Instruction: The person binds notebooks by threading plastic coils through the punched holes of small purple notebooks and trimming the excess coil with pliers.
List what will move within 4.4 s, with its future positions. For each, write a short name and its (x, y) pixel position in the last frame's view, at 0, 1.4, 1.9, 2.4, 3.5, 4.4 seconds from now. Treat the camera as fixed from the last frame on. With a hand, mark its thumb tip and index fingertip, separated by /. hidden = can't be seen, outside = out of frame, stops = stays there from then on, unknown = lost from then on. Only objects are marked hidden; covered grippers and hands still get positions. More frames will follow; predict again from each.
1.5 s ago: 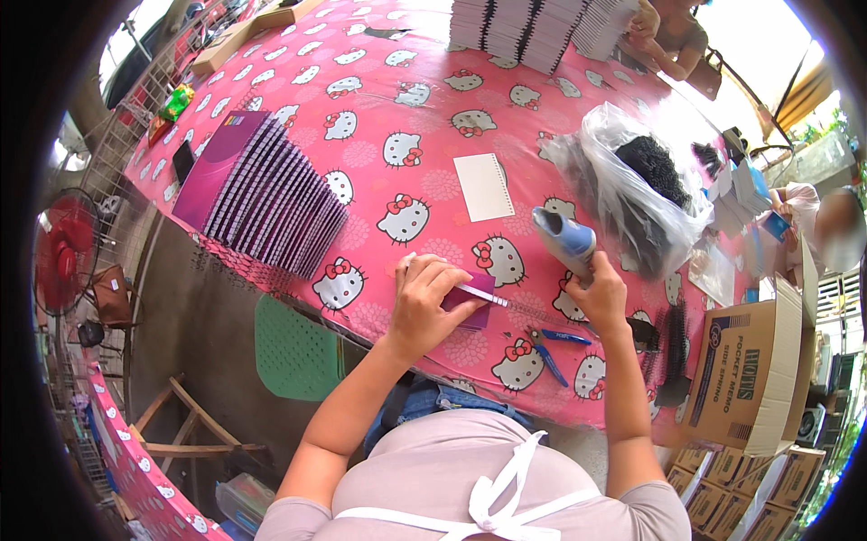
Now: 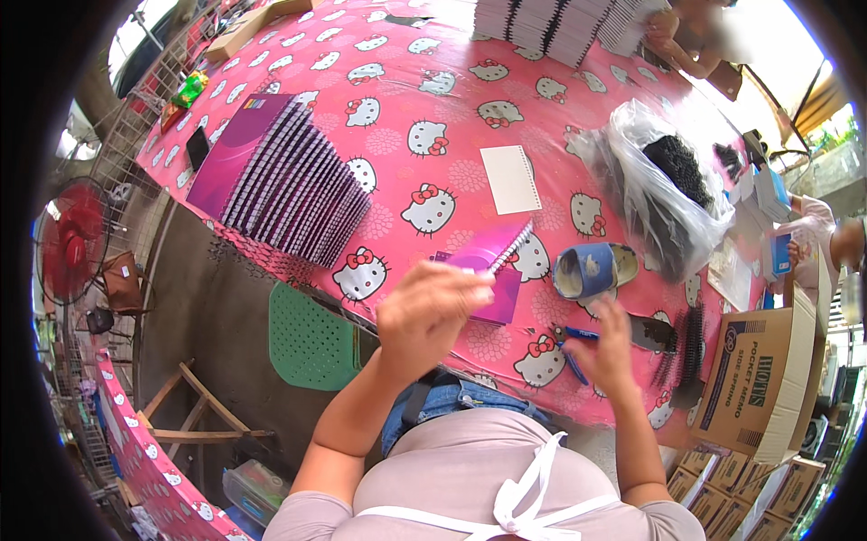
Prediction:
blue slide sandal: (593, 269) (593, 269) (593, 269) (593, 269) (593, 269) (579, 304)
small purple notebook: (490, 253) (241, 148) (226, 151) stops
small purple notebook: (493, 298) (467, 291) (481, 290) (485, 287) (479, 286) (470, 285)
left hand: (479, 292)/(479, 282) (182, 179)/(172, 183) (491, 298)/(499, 286) (504, 296)/(508, 286) (501, 299)/(500, 287) (490, 306)/(489, 282)
right hand: (580, 335)/(599, 301) (493, 291)/(520, 270) (510, 303)/(532, 287) (680, 316)/(681, 306) (518, 304)/(529, 291) (549, 306)/(547, 263)

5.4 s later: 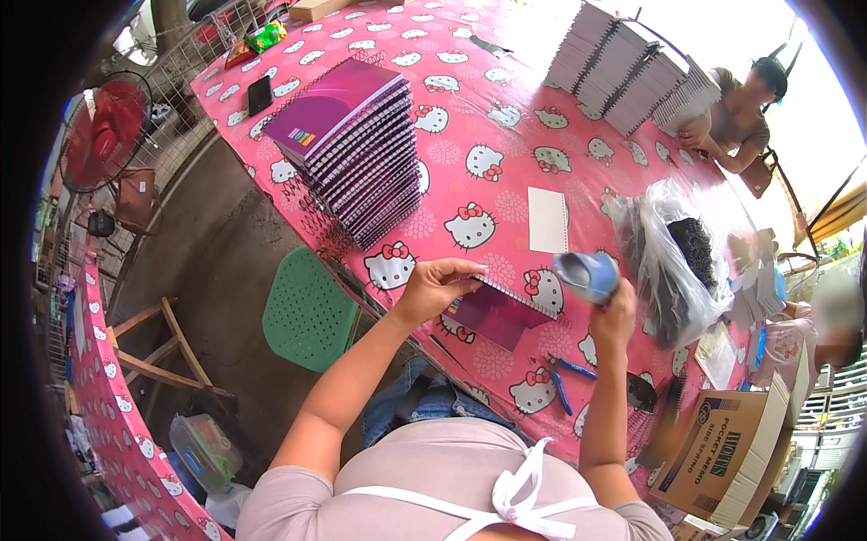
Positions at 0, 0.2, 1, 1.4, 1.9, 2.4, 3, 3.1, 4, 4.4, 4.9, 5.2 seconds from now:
blue slide sandal: (588, 276) (597, 305) stops
blue-handled pliers: (559, 373) (559, 373) (513, 353) hidden hidden hidden (578, 377) stops
small purple notebook: (507, 302) (510, 283) (527, 289) (507, 311) (346, 90) (330, 107) (336, 102) stops
small purple notebook: (488, 325) (488, 325) (488, 325) (488, 325) (488, 325) (488, 325) (486, 304) (488, 301) stops
black plastic coil: (518, 298) (529, 279) (539, 293) hidden hidden hidden hidden hidden hidden hidden hidden hidden
black plastic coil: hidden hidden hidden hidden hidden hidden hidden hidden (649, 385) (541, 324) stops
left hand: (477, 287)/(484, 268) (495, 292)/(499, 280) (503, 314)/(506, 313) (500, 299)/(504, 291) (237, 125)/(271, 94) (249, 110)/(290, 97) (436, 281)/(413, 229) (449, 285)/(426, 234) (510, 311)/(512, 300) stops
right hand: (595, 299)/(605, 279) (583, 358)/(603, 332) (523, 356)/(512, 349) (516, 318)/(522, 279) (380, 76)/(420, 51) (380, 76)/(411, 62) (515, 311)/(525, 292) (515, 305)/(526, 289) (643, 385)/(649, 393) (540, 332)/(545, 314) (532, 329)/(537, 315) (526, 322)/(539, 313)

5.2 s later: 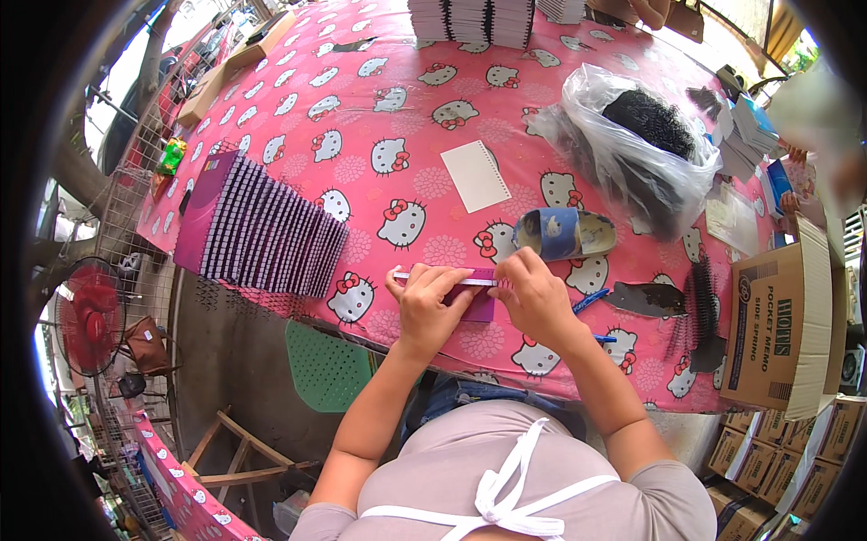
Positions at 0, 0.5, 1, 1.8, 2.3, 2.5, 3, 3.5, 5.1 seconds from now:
blue slide sandal: (564, 234) (564, 234) (564, 234) (573, 210) (550, 250) (531, 241) (478, 252) (568, 250) (568, 250)
small purple notebook: (447, 281) (441, 284) (440, 287) (455, 287) (456, 290) (459, 289) (441, 281) (432, 253) (200, 205)
small purple notebook: (478, 307) (478, 307) (478, 307) (478, 307) (478, 307) (478, 307) (478, 307) (478, 307) (448, 290)
black plastic coil: (504, 284) (491, 287) (481, 287) (532, 302) (518, 301) (513, 297) (494, 291) (447, 239) hidden
left hand: (471, 290)/(468, 274) (471, 292)/(467, 275) (468, 295)/(466, 278) (472, 295)/(463, 271) (473, 295)/(461, 259) (456, 286)/(440, 261) (424, 280)/(421, 264) (433, 275)/(422, 269) (372, 296)/(325, 258)
right hand: (492, 290)/(500, 274) (485, 292)/(494, 279) (480, 294)/(486, 284) (590, 242)/(592, 215) (520, 270)/(512, 239) (511, 271)/(499, 242) (499, 242)/(484, 219) (588, 321)/(586, 286) (474, 293)/(482, 267)

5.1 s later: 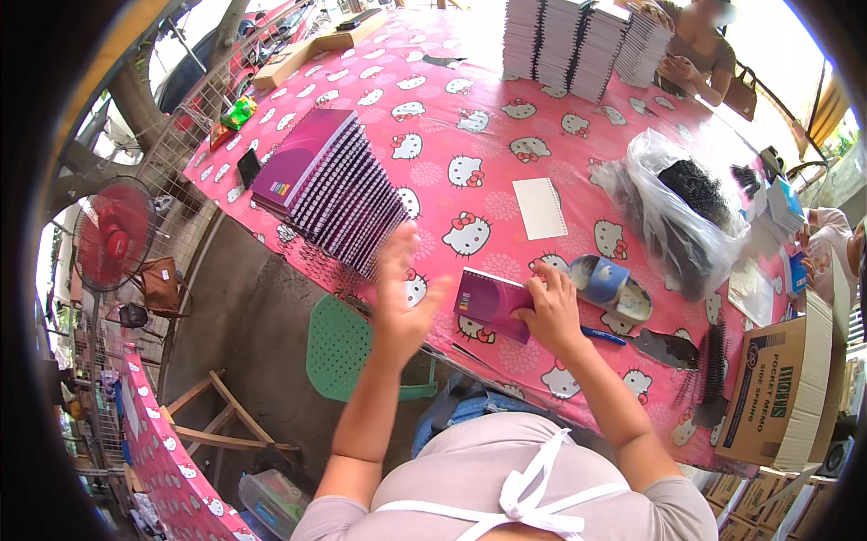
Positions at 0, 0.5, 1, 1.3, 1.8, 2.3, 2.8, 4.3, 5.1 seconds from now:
blue slide sandal: (610, 288) (610, 288) (610, 288) (610, 288) (610, 288) (610, 288) (600, 286) (541, 251) (611, 279)
blue-handled pliers: (599, 335) (599, 335) (599, 335) (599, 335) (599, 335) (599, 335) (599, 335) (599, 335) (524, 314)
small purple notebook: (494, 303) (492, 301) (506, 306) (503, 308) (505, 311) (502, 310) (498, 310) (510, 300) (500, 265)
black plastic coil: hidden hidden (709, 342) (560, 330) (553, 326) (548, 324) (559, 326) (529, 301) (511, 255)
left hand: (439, 287)/(409, 240) (509, 306)/(510, 296) (518, 316)/(520, 307) (522, 320)/(522, 310) (524, 323)/(523, 311) (518, 322)/(521, 309) (512, 321)/(515, 309) (476, 291)/(479, 274) (491, 290)/(484, 288)
right hand: (516, 311)/(530, 289) (513, 316)/(523, 306) (706, 347)/(714, 347) (568, 331)/(568, 317) (544, 335)/(546, 321) (535, 323)/(547, 312) (600, 306)/(617, 293) (564, 264)/(568, 241) (525, 335)/(537, 296)

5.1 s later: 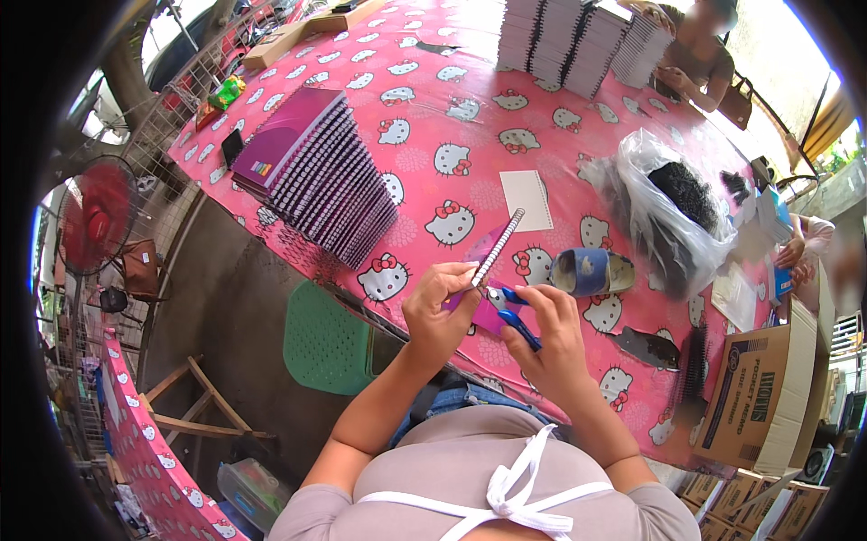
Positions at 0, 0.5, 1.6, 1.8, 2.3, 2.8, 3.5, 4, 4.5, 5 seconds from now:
blue-handled pliers: (508, 308) (552, 321) (581, 343) stops
white punched sheet: (526, 199) (526, 199) (526, 199) (526, 199) (526, 199) (517, 206) (478, 296) (468, 299) hidden hidden
small purple notebook: (485, 257) (419, 241) (284, 119) stops
small purple notebook: (485, 314) (485, 314) (475, 288) (480, 289) (473, 293) (471, 304) (472, 301) (462, 301) (475, 298) (481, 300)
black plastic coil: (497, 248) (427, 227) hidden hidden hidden hidden hidden hidden hidden hidden
left hand: (475, 283)/(467, 280) (355, 248)/(349, 234) (445, 286)/(447, 243) (457, 295)/(463, 261) (467, 296)/(469, 289) (464, 307)/(467, 295) (458, 303)/(459, 286) (445, 302)/(433, 268) (480, 304)/(482, 294) (489, 310)/(490, 299)
right hand: (509, 330)/(522, 291) (546, 336)/(553, 317) (485, 313)/(497, 297) (491, 310)/(504, 301) (531, 238)/(541, 234) (527, 221)/(538, 205) (482, 293)/(480, 261) (479, 310)/(485, 296) (599, 301)/(610, 291) (685, 335)/(690, 335)

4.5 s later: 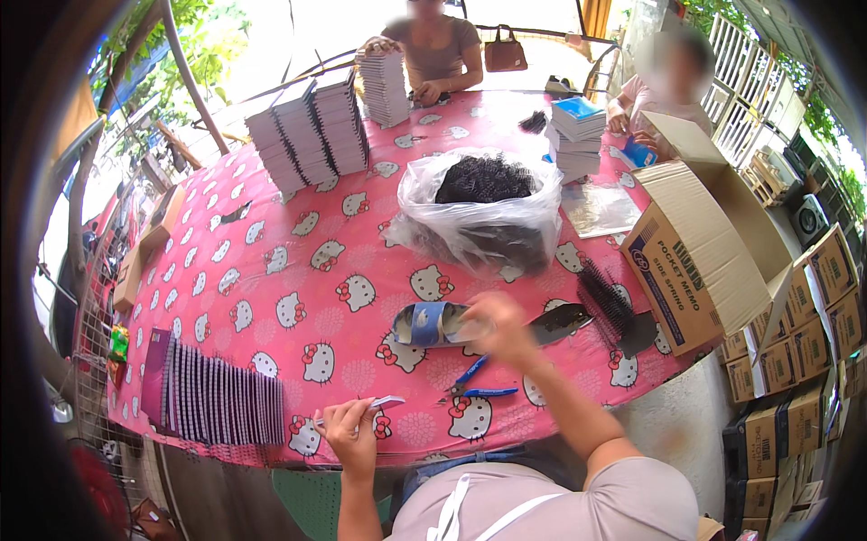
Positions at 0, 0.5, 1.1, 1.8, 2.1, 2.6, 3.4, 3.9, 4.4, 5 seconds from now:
blue slide sandal: (433, 325) (433, 325) (433, 325) (433, 325) (433, 325) (441, 319) (417, 378) (388, 357) (369, 375) (457, 314)
small purple notebook: (366, 408) (373, 405) (373, 406) (374, 404) (380, 402) (384, 403) (372, 409) (382, 408) (391, 400) (362, 387)
black plastic coil: hidden (589, 279) (425, 384) (418, 388) (419, 385) (436, 390) (431, 403) (421, 397) (413, 391) (365, 372)
left hand: (378, 407)/(373, 400) (389, 406)/(383, 398) (401, 404)/(391, 397) (405, 400)/(396, 392) (407, 400)/(394, 384) (403, 408)/(397, 397) (409, 410)/(378, 388) (375, 411)/(355, 395) (361, 403)/(349, 389) (351, 390)/(339, 382)
right hand: (470, 332)/(473, 317) (581, 284)/(587, 279) (419, 390)/(409, 383) (419, 393)/(410, 382) (416, 394)/(416, 382) (456, 335)/(458, 306) (429, 384)/(411, 357) (404, 373)/(389, 358) (394, 373)/(379, 355) (488, 380)/(479, 346)

